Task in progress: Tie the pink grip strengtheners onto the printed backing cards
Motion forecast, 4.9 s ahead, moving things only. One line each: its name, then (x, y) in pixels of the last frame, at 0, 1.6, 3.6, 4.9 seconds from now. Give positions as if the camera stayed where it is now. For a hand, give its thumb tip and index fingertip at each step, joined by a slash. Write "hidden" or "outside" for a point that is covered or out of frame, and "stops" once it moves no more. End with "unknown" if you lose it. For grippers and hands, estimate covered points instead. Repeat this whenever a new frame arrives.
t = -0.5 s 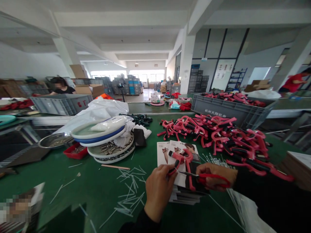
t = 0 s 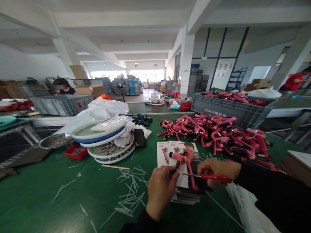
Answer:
red-handled scissors: (208, 177) (204, 181) (227, 189) (227, 189)
pink grip strengthener tied on card: (182, 167) (189, 175) hidden (90, 212)
printed backing card: hidden hidden (174, 165) (177, 180)
right hand: (209, 189)/(203, 181) (198, 194)/(210, 186) (219, 158)/(223, 163) (227, 187)/(233, 195)

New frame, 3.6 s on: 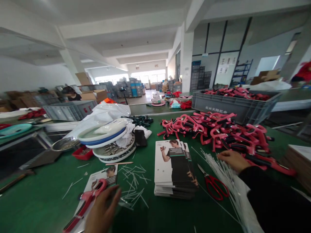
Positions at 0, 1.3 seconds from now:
printed backing card: (173, 164) (173, 177)
right hand: (216, 156)/(220, 160) (212, 179)/(217, 187)

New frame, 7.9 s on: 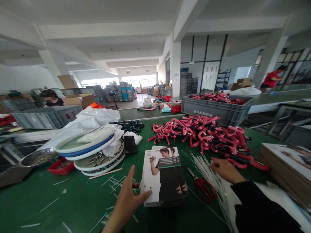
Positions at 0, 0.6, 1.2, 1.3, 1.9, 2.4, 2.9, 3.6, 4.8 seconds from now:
printed backing card: (165, 175) (159, 184) (169, 187) (169, 188) (166, 186) (172, 180) (178, 181) (180, 159) (169, 168)
white zip tie: (169, 167) (166, 173) hidden hidden hidden (178, 165) (188, 174) hidden (174, 158)
white zip tie: (210, 165) (197, 178) (181, 190) (180, 190) (174, 190) (184, 196) (165, 185) (172, 164) (163, 169)
left hand: (151, 186)/(133, 166) (142, 195)/(140, 187) (154, 204)/(156, 195) (153, 205)/(156, 196) (144, 191)/(155, 190) (162, 187)/(156, 176) (164, 178)/(162, 178) (169, 158)/(171, 164) (151, 167)/(160, 167)
right hand: (212, 164)/(214, 170) (197, 163)/(198, 162) (180, 189)/(174, 189) (179, 190)/(173, 190) (173, 193)/(165, 194) (176, 192)/(169, 193) (171, 209)/(173, 183) (185, 178)/(183, 163) (173, 190)/(164, 183)

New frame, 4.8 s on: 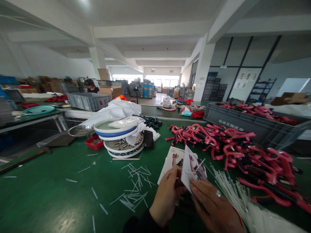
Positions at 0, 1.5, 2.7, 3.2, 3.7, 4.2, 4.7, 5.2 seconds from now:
printed backing card: (193, 173) (190, 182) (189, 181) (186, 182) (187, 185) (189, 192) stops
pink grip strengthener: hidden (225, 153) (222, 142) (187, 170) (187, 177) (188, 182) stops
white zip tie: (200, 166) hidden hidden hidden hidden hidden (188, 165) (189, 166)
white zip tie: (190, 173) (187, 193) (186, 191) (185, 191) (187, 193) (195, 200) stops
left hand: (177, 166)/(185, 169) (170, 186)/(169, 180) (180, 203)/(172, 180) (180, 203)/(172, 181) (175, 196)/(170, 177) (177, 204)/(176, 197) (188, 164)/(187, 163) (185, 165)/(192, 167)
right hand: (197, 198)/(188, 187) (221, 161)/(220, 163) (218, 137)/(221, 136) (196, 172)/(201, 178) (197, 188)/(192, 180) (192, 174)/(191, 177) (190, 169)/(189, 176) (191, 168)/(194, 179)

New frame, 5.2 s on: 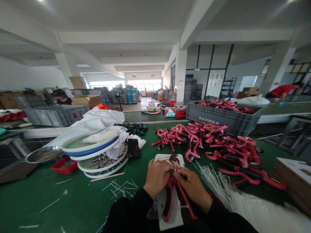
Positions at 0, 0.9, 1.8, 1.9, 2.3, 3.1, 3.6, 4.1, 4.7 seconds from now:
printed backing card: (176, 197) (176, 197) (176, 197) (176, 197) (171, 197) (171, 198) (171, 195) (170, 192) (170, 192)
pink grip strengthener: (174, 187) (173, 188) (173, 193) (172, 194) (171, 186) (169, 188) (169, 189) (166, 187) (166, 187)
white zip tie: (173, 170) (172, 170) (170, 171) (170, 172) (170, 176) (171, 180) (172, 182) stops
white zip tie: (183, 206) (183, 206) (183, 206) (183, 206) (183, 206) (183, 206) (145, 202) (152, 201) (151, 198)
left hand: (170, 170)/(176, 170) (170, 172)/(177, 168) (168, 169)/(172, 172) (170, 169)/(174, 172) (167, 183)/(168, 178) (171, 183)/(171, 180) (135, 181)/(145, 183) (153, 199)/(158, 196) (151, 195)/(152, 192)
right hand: (175, 172)/(179, 183) (171, 171)/(174, 181) (169, 178)/(167, 178) (171, 176)/(167, 175) (172, 177)/(170, 182) (172, 191)/(174, 198) (185, 216)/(177, 210) (173, 218)/(164, 218) (182, 216)/(177, 219)

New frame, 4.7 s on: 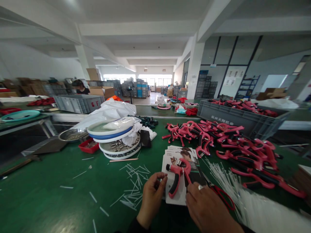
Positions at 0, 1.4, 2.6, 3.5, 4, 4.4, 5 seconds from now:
printed backing card: (182, 181) (182, 181) (182, 181) (182, 181) (182, 181) (181, 172) (182, 170)
pink grip strengthener: (179, 173) (179, 173) (178, 173) (179, 173) (179, 173) (180, 166) (183, 164)
white zip tie: (166, 180) (176, 180) (174, 181) (176, 181) (177, 183) (178, 174) (182, 169)
left hand: (165, 178)/(165, 176) (169, 180)/(175, 177) (176, 181)/(177, 180) (178, 183)/(181, 183) (176, 191)/(174, 178) (177, 178)/(177, 176) (180, 172)/(183, 172)
right hand: (193, 199)/(188, 201) (177, 184)/(174, 167) (174, 184)/(179, 188) (181, 184)/(180, 187) (183, 181)/(186, 189) (183, 172)/(184, 179) (185, 168)/(187, 176)

